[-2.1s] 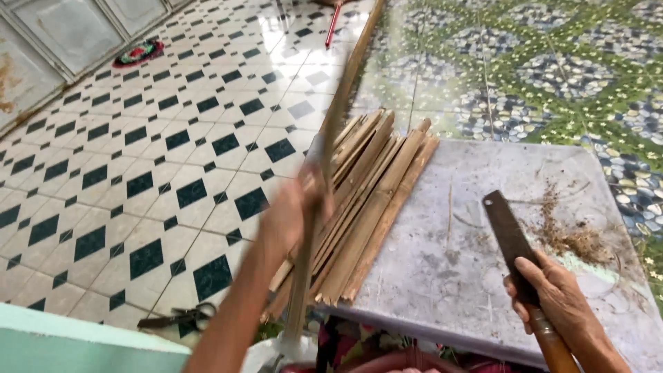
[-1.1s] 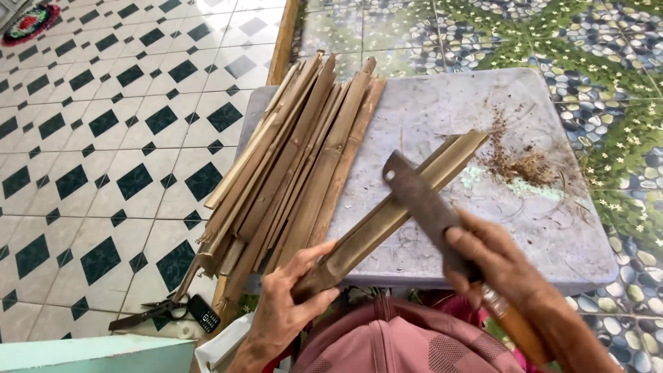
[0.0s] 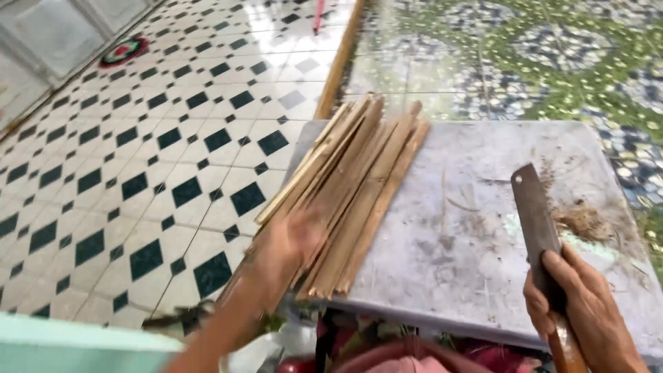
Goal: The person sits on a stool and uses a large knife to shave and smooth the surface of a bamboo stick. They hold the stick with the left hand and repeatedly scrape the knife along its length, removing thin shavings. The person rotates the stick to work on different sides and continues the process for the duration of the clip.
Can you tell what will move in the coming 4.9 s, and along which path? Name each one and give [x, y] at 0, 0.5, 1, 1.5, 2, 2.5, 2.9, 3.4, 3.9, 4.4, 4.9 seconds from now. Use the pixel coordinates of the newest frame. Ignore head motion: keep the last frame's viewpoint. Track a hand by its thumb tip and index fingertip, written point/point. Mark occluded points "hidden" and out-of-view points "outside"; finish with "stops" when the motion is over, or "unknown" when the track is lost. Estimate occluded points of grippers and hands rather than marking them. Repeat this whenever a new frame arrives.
large knife with wooden handle: [550, 284] [491, 316] [509, 308] [474, 331] [532, 276] [501, 304] [512, 292] [550, 268] [479, 312] outside [510, 330]
split bamboo stick: [306, 230] [406, 224] [380, 319] [370, 308] [367, 321] [370, 325] [375, 330] [371, 329] [382, 312] [362, 310] [390, 289]
left hand: [318, 234]/[313, 213] [386, 254]/[400, 220] [388, 335]/[400, 289] [374, 326]/[390, 286] [369, 339]/[386, 298] [375, 343]/[392, 304] [378, 349]/[396, 309] [374, 348]/[391, 307] [383, 331]/[404, 298] [369, 319]/[377, 289] [395, 300]/[407, 267]
right hand: [542, 250]/[547, 284] [480, 290]/[480, 303] [495, 281]/[474, 274] [464, 306]/[452, 308] [518, 241]/[511, 254] [489, 278]/[474, 285] [499, 267]/[485, 275] [541, 238]/[514, 234] [469, 286]/[445, 283] outside [490, 302]/[487, 311]

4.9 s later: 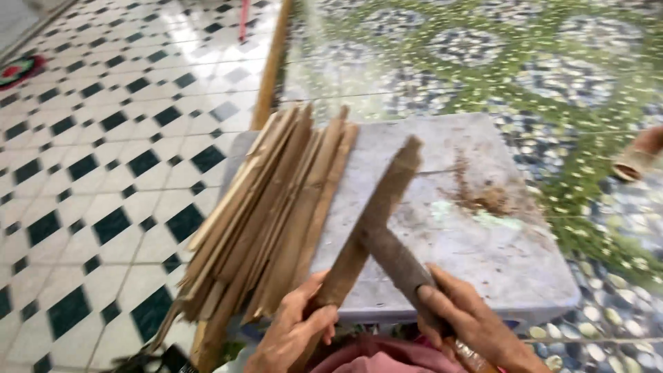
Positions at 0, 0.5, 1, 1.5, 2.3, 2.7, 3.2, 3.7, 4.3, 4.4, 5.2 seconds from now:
large knife with wooden handle: [439, 313] [404, 341] [419, 343] [418, 345] [467, 293] [466, 283] [472, 289] [462, 298] [419, 343] [432, 325] [493, 278]
split bamboo stick: [329, 296] [323, 303] [344, 312] [345, 302] [338, 310] [332, 314] [313, 313] [318, 320] [328, 314] [328, 315] [310, 317]
left hand: [335, 306]/[345, 271] [337, 320]/[335, 276] [355, 329]/[352, 282] [350, 320]/[346, 276] [337, 335]/[342, 290] [338, 337]/[338, 292] [328, 329]/[323, 285] [323, 341]/[330, 296] [339, 317]/[341, 285] [337, 321]/[340, 288] [316, 321]/[323, 297]
right hand: [419, 290]/[420, 299] [383, 319]/[375, 308] [397, 314]/[381, 294] [392, 314]/[378, 287] [454, 274]/[440, 254] [454, 262]/[445, 244] [453, 258]/[446, 252] [447, 270]/[436, 243] [398, 317]/[380, 298] [412, 301]/[394, 281] [479, 247]/[472, 226]

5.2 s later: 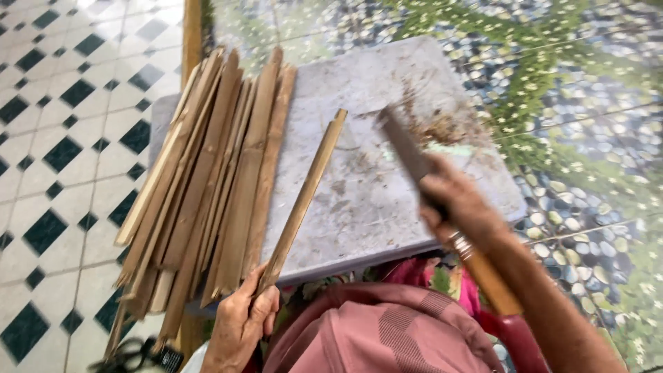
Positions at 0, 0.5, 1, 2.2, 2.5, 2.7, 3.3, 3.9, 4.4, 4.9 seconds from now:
large knife with wooden handle: [442, 209] [409, 242] [412, 245] [390, 233] [410, 203] [363, 283] [454, 232] [363, 305] [362, 298] [375, 299]
split bamboo stick: [265, 285] [296, 271] [275, 265] [269, 284] [258, 285] [267, 261] [242, 267] [284, 261] [277, 273] [271, 268]
left hand: [271, 288]/[277, 261] [305, 275]/[306, 251] [277, 271]/[278, 244] [276, 294]/[271, 270] [267, 292]/[266, 288] [275, 272]/[271, 249] [258, 280]/[247, 243] [293, 284]/[291, 257] [287, 295]/[275, 257] [281, 288]/[271, 246]
right hand: [426, 181]/[419, 160] [391, 218]/[378, 201] [392, 216]/[380, 205] [374, 204]/[369, 173] [390, 177]/[378, 163] [336, 252]/[321, 239] [430, 213]/[429, 207] [337, 281]/[314, 241] [339, 276]/[315, 235] [350, 267]/[332, 231]

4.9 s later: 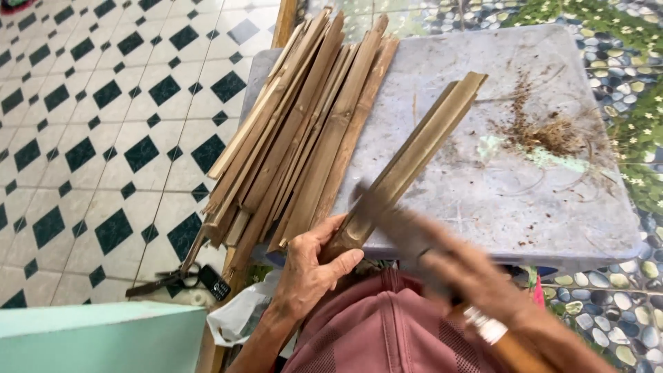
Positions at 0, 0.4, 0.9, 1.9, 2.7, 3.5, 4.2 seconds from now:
large knife with wooden handle: [453, 292] [464, 274] [525, 225] [457, 279] [525, 248] [453, 254] [469, 235]
split bamboo stick: [352, 232] [347, 249] [329, 253] [339, 253] [308, 232] [273, 173] [317, 184]
left hand: [360, 254]/[354, 212] [356, 269]/[350, 227] [344, 275]/[336, 221] [353, 274]/[354, 215] [316, 241]/[319, 214] [288, 172]/[294, 140] [315, 202]/[320, 161]
right hand: [434, 253]/[417, 213] [445, 242]/[422, 192] [505, 186]/[486, 139] [439, 243]/[424, 200] [486, 209]/[474, 213] [442, 230]/[422, 192] [462, 214]/[444, 173]

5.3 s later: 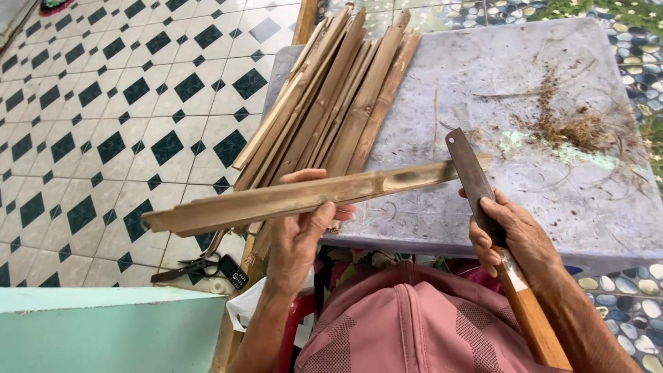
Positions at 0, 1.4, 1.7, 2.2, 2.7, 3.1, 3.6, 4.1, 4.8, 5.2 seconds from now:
large knife with wooden handle: [497, 243] [434, 292] [438, 282] [482, 246] [523, 224] [517, 228] [545, 198] [514, 208] [505, 257] [501, 256]
split bamboo stick: [337, 191] [355, 214] [357, 217] [363, 213] [376, 214] [367, 195] [453, 231] [398, 200] [374, 228] [363, 236]
left hand: [334, 205]/[327, 177] [346, 224]/[336, 211] [350, 227]/[342, 218] [354, 223]/[347, 215] [358, 224]/[359, 212] [321, 206]/[328, 191] [395, 281]/[424, 232] [406, 224]/[394, 206] [385, 250]/[373, 217] [377, 259]/[366, 229]
right hand: [481, 198]/[463, 196] [417, 252]/[383, 230] [424, 245]/[395, 226] [454, 214]/[429, 204] [503, 180]/[492, 182] [503, 183]/[489, 195] [540, 151]/[526, 127] [504, 169]/[486, 142] [485, 222]/[460, 171] [479, 225]/[451, 178]

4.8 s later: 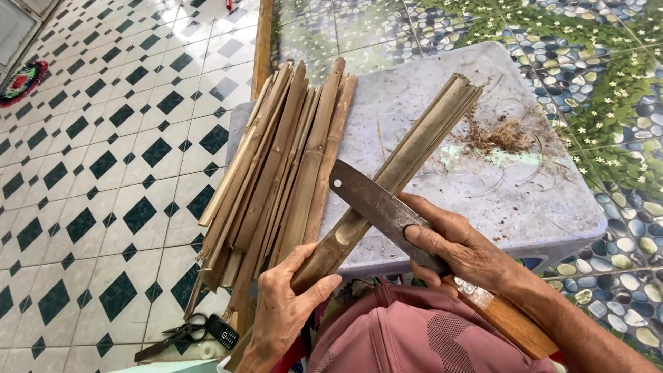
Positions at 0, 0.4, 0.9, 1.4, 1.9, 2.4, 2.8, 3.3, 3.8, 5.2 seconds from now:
large knife with wooden handle: [437, 261] [432, 261] [469, 250] [508, 198] [450, 253] [437, 281] [432, 281] [429, 269] [470, 220] [416, 280]
split bamboo stick: [327, 257] [320, 267] [306, 262] [307, 280] [315, 286] [318, 281] [315, 275] [316, 270] [310, 281] [317, 257]
left hand: [340, 276]/[326, 247] [335, 286]/[322, 259] [322, 278]/[301, 230] [319, 298]/[314, 249] [324, 290]/[330, 249] [322, 273]/[336, 272] [323, 274]/[325, 255] [323, 274]/[324, 255] [317, 287]/[315, 262] [327, 254]/[325, 238]
right hand: [411, 233]/[389, 192] [406, 237]/[381, 199] [446, 205]/[431, 180] [492, 165]/[471, 141] [426, 221]/[414, 218] [410, 246]/[396, 241] [400, 243]/[398, 244] [410, 237]/[394, 233] [451, 189]/[446, 190] [391, 246]/[394, 245]

